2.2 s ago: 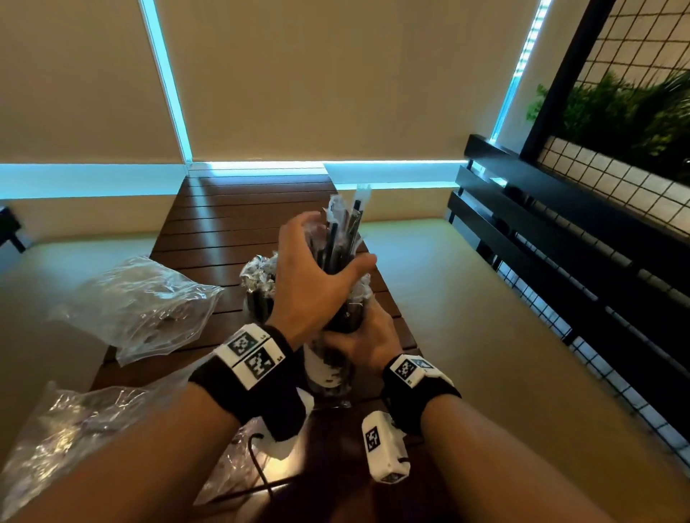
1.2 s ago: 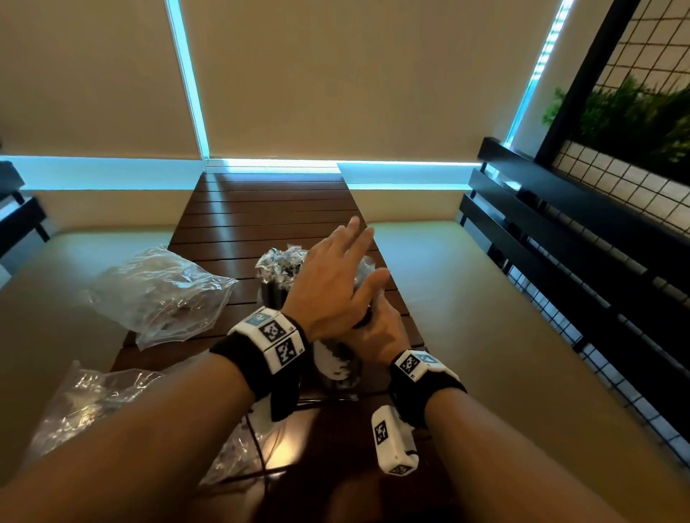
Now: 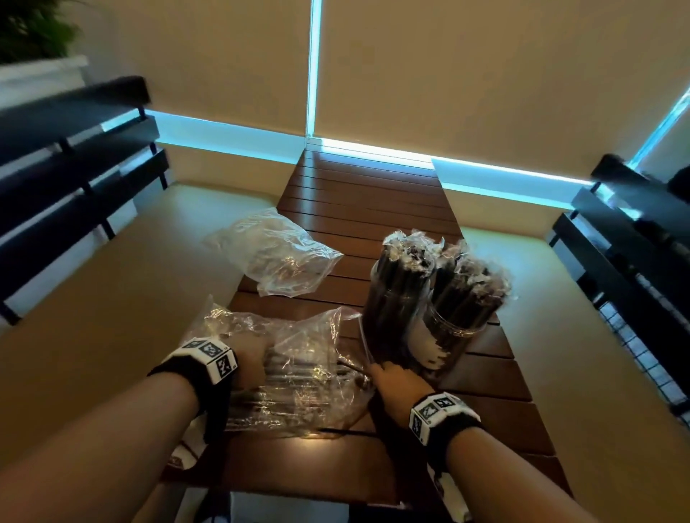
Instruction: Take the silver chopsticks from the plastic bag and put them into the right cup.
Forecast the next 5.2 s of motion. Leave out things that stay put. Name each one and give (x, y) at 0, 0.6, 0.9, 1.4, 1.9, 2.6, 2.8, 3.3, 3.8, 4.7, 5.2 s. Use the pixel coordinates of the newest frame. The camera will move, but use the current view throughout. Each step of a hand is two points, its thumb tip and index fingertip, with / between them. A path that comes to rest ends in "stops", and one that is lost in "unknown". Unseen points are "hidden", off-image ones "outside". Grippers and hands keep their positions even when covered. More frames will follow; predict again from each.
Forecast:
clear plastic zip bag: (286, 372) (281, 373) (275, 374) (276, 376) (291, 366) (284, 397) stops
bundle of wrapped chopsticks: hidden hidden hidden hidden (336, 328) (361, 188) (345, 139) outside outside (556, 98) (468, 188)
left hand: (256, 377)/(268, 357) (256, 392)/(284, 337) (264, 394)/(288, 328) (264, 398)/(284, 335) (271, 396)/(276, 351) (380, 204)/(367, 191) (396, 70)/(379, 124) unknown
right hand: (382, 389)/(375, 372) (330, 366)/(326, 357) (313, 375)/(313, 368) (310, 400)/(300, 372) (353, 319)/(366, 321) (379, 230)/(407, 237) (357, 210)/(383, 215) (491, 130)/(406, 174) (500, 98)/(391, 139) (472, 158)/(399, 204) outside/(606, 47)

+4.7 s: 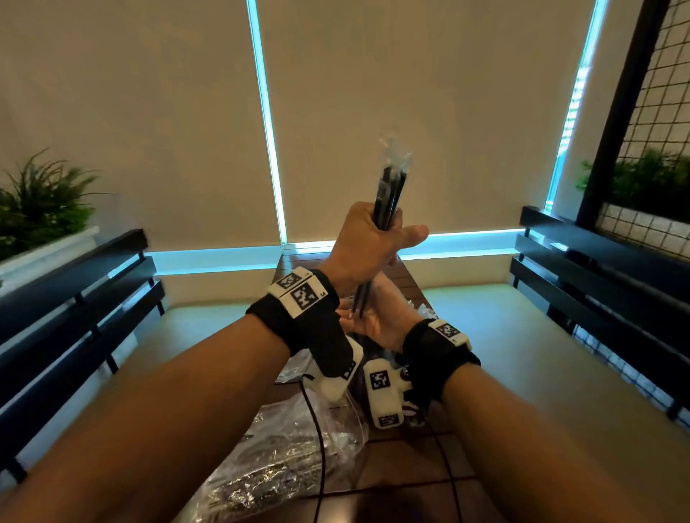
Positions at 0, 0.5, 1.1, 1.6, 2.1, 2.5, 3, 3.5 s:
bundle of wrapped chopsticks: (377, 232) (369, 274) (390, 259) (389, 285) (408, 311) hidden hidden hidden
left hand: (420, 229)/(388, 245) (390, 275)/(380, 285) (414, 248)/(406, 254) (410, 281)/(402, 287) (425, 306)/(416, 311) (431, 270)/(432, 244) (426, 316)/(425, 309) (432, 318)/(420, 301)
right hand: (368, 257)/(333, 292) (455, 189)/(401, 200) (437, 294)/(439, 273) (394, 360)/(425, 322) (398, 358)/(425, 330) (398, 359)/(425, 331) (395, 361)/(423, 330) (396, 354)/(434, 312)

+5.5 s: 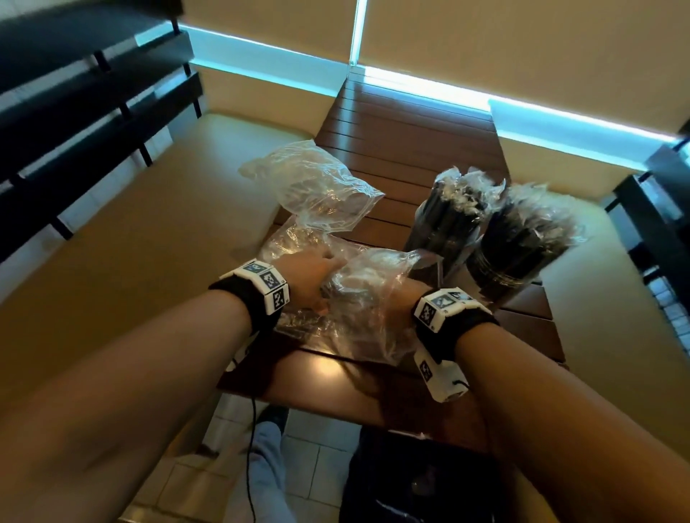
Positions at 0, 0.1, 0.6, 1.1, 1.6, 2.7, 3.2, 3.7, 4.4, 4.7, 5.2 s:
clear plastic zip bag: (340, 297) (341, 296) (356, 296) (341, 300) (334, 302) (359, 299) (376, 322) stops
bundle of wrapped chopsticks: hidden hidden (469, 174) (357, 285) (356, 281) (459, 119) (477, 76) outside (688, 20) (558, 98) (540, 139)
left hand: (325, 310)/(342, 260) (322, 313)/(336, 265) (320, 305)/(322, 303) (318, 311)/(321, 294) (319, 338)/(324, 287) (342, 279)/(358, 258) outside/(513, 54) outside outside (586, 126)/(586, 125) (563, 162)/(560, 163)

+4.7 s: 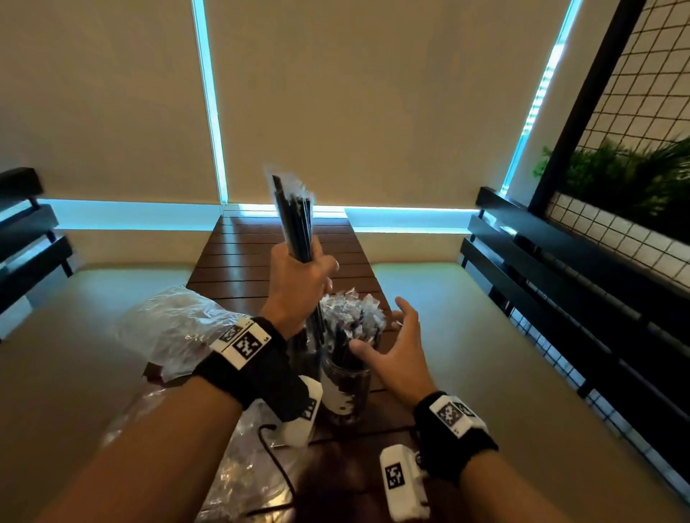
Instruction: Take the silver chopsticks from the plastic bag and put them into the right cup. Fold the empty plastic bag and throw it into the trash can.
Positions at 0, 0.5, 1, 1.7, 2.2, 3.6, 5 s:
clear plastic zip bag: (237, 458) (237, 458) (237, 458) (237, 458) (237, 458) (211, 441) (89, 414)
bundle of wrapped chopsticks: (301, 253) (320, 269) (346, 311) hidden hidden hidden hidden
left hand: (332, 262)/(318, 269) (345, 279)/(336, 283) (367, 310)/(356, 325) (371, 291)/(372, 288) (386, 313)/(372, 290) (211, 440)/(216, 407) (98, 385)/(116, 351)
right hand: (348, 345)/(391, 300) (327, 365)/(361, 322) (331, 355)/(370, 326) (328, 355)/(366, 323) (328, 356)/(365, 323) (247, 432)/(260, 398) (137, 366)/(117, 344)

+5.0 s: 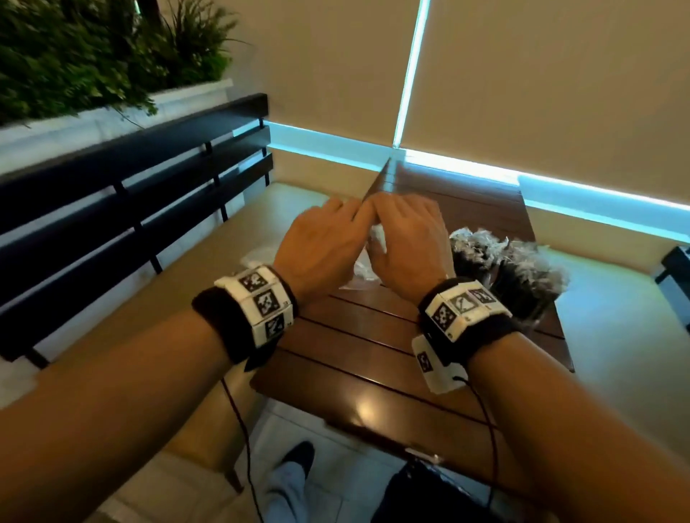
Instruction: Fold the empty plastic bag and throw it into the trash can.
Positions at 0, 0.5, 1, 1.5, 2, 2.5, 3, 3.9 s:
clear plastic zip bag: (374, 243) (359, 331) (364, 324) (364, 315) (352, 318) (351, 318) (347, 316) (353, 337)
left hand: (348, 239)/(364, 219) (345, 373)/(350, 369) (348, 355)/(349, 332) (352, 354)/(349, 349) (327, 335)/(324, 336) (341, 355)/(333, 344) (325, 332)/(325, 310) (331, 342)/(329, 321)
right hand: (374, 236)/(369, 214) (377, 364)/(382, 378) (367, 389)/(366, 370) (378, 361)/(373, 359) (376, 344)/(379, 329) (376, 345)/(375, 347) (353, 358)/(358, 338) (364, 364)/(368, 341)

